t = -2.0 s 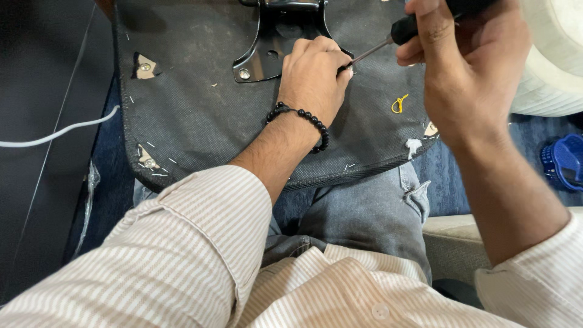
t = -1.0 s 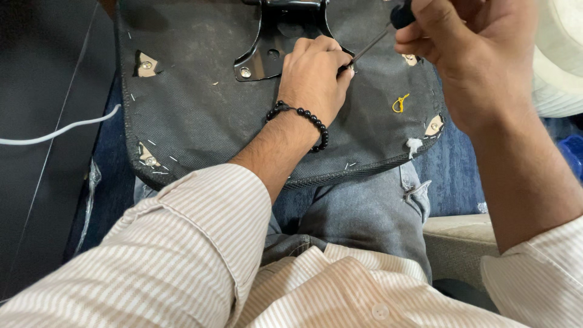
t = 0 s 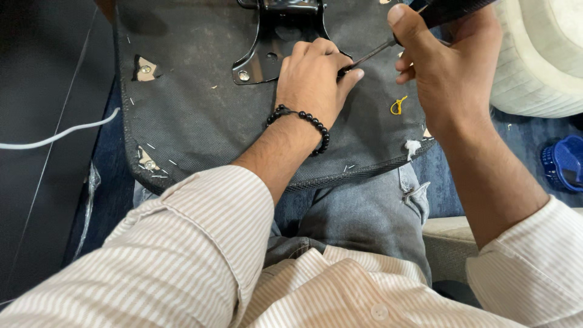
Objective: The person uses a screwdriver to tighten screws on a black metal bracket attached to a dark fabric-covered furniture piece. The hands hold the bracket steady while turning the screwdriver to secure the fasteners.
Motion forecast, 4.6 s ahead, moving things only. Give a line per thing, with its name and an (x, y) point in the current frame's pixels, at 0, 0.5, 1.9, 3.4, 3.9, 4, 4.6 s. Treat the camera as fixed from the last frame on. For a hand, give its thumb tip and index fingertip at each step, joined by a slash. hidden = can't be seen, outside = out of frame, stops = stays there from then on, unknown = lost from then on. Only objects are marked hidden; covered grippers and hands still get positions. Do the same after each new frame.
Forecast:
black-handled screwdriver: (428, 16) (404, 13) (399, 22) (411, 14) (409, 15) (413, 14) (416, 18)
right hand: (400, 13)/(413, 15) (377, 18)/(391, 6) (405, 19)/(407, 7) (381, 28)/(392, 22) (388, 23)/(389, 16) (380, 14)/(391, 16) (389, 20)/(398, 17)

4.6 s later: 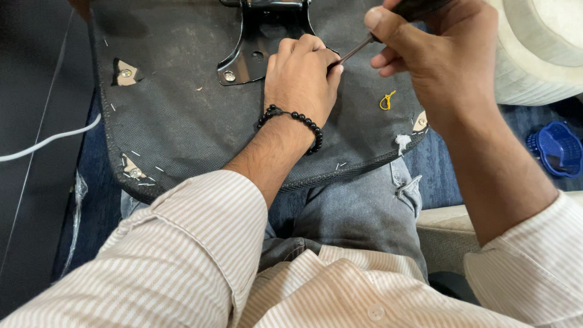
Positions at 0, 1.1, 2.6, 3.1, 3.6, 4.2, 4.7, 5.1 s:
black-handled screwdriver: (403, 11) (388, 18) (402, 9) (409, 7) (404, 6) (429, 18) (408, 40) (352, 52)
left hand: (341, 67)/(337, 60) (344, 64)/(336, 60) (340, 69)/(334, 60) (339, 69)/(333, 61) (339, 70)/(334, 62) (338, 69)/(332, 60) (314, 49)/(280, 23) (317, 53)/(272, 6)
right hand: (376, 14)/(385, 11) (380, 29)/(378, 14) (368, 16)/(381, 5) (380, 7)/(387, 8) (390, 1)/(386, 14) outside/(395, 22) (366, 32)/(372, 25) (316, 62)/(332, 33)

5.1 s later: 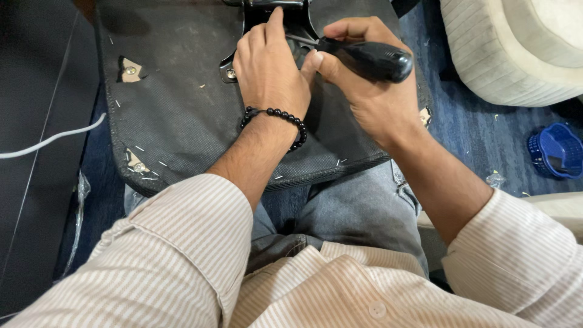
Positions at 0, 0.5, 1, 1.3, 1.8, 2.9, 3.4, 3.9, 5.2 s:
black-handled screwdriver: (351, 53) (322, 66) (327, 62) (323, 63) (325, 59) stops
left hand: (318, 54)/(273, 8) (293, 58)/(300, 25) (306, 60)/(294, 22) (313, 72)/(304, 28) (323, 68)/(312, 33) (326, 68)/(318, 41) stops
right hand: (316, 63)/(331, 34) (309, 90)/(317, 52) (335, 72)/(341, 47) (364, 58)/(340, 76) (354, 69)/(352, 90) (340, 84)/(361, 70) (363, 61)/(350, 98) (341, 77)/(354, 82) (342, 74)/(357, 76)

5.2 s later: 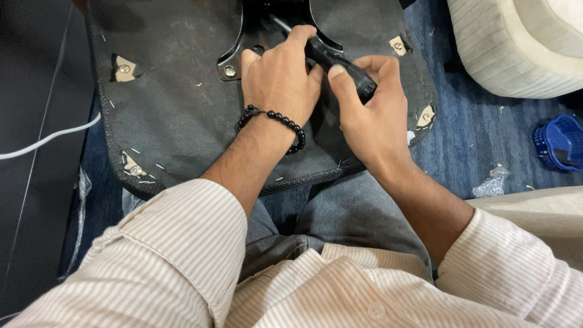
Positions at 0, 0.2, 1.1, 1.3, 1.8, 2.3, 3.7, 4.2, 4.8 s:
black-handled screwdriver: (325, 56) (325, 57) (325, 56) (324, 57) (323, 60) (321, 60) (323, 60) (321, 61) (311, 63)
left hand: (323, 63)/(310, 34) (324, 62)/(311, 33) (319, 65)/(311, 34) (319, 62)/(311, 34) (318, 66)/(309, 38) (316, 68)/(310, 38) (315, 63)/(310, 35) (311, 66)/(307, 34) (305, 71)/(289, 20)
right hand: (338, 69)/(354, 71) (338, 74)/(354, 74) (346, 63)/(350, 86) (355, 58)/(346, 92) (335, 72)/(349, 86) (349, 59)/(344, 99) (348, 61)/(341, 101) (319, 83)/(340, 62) (342, 60)/(336, 110)

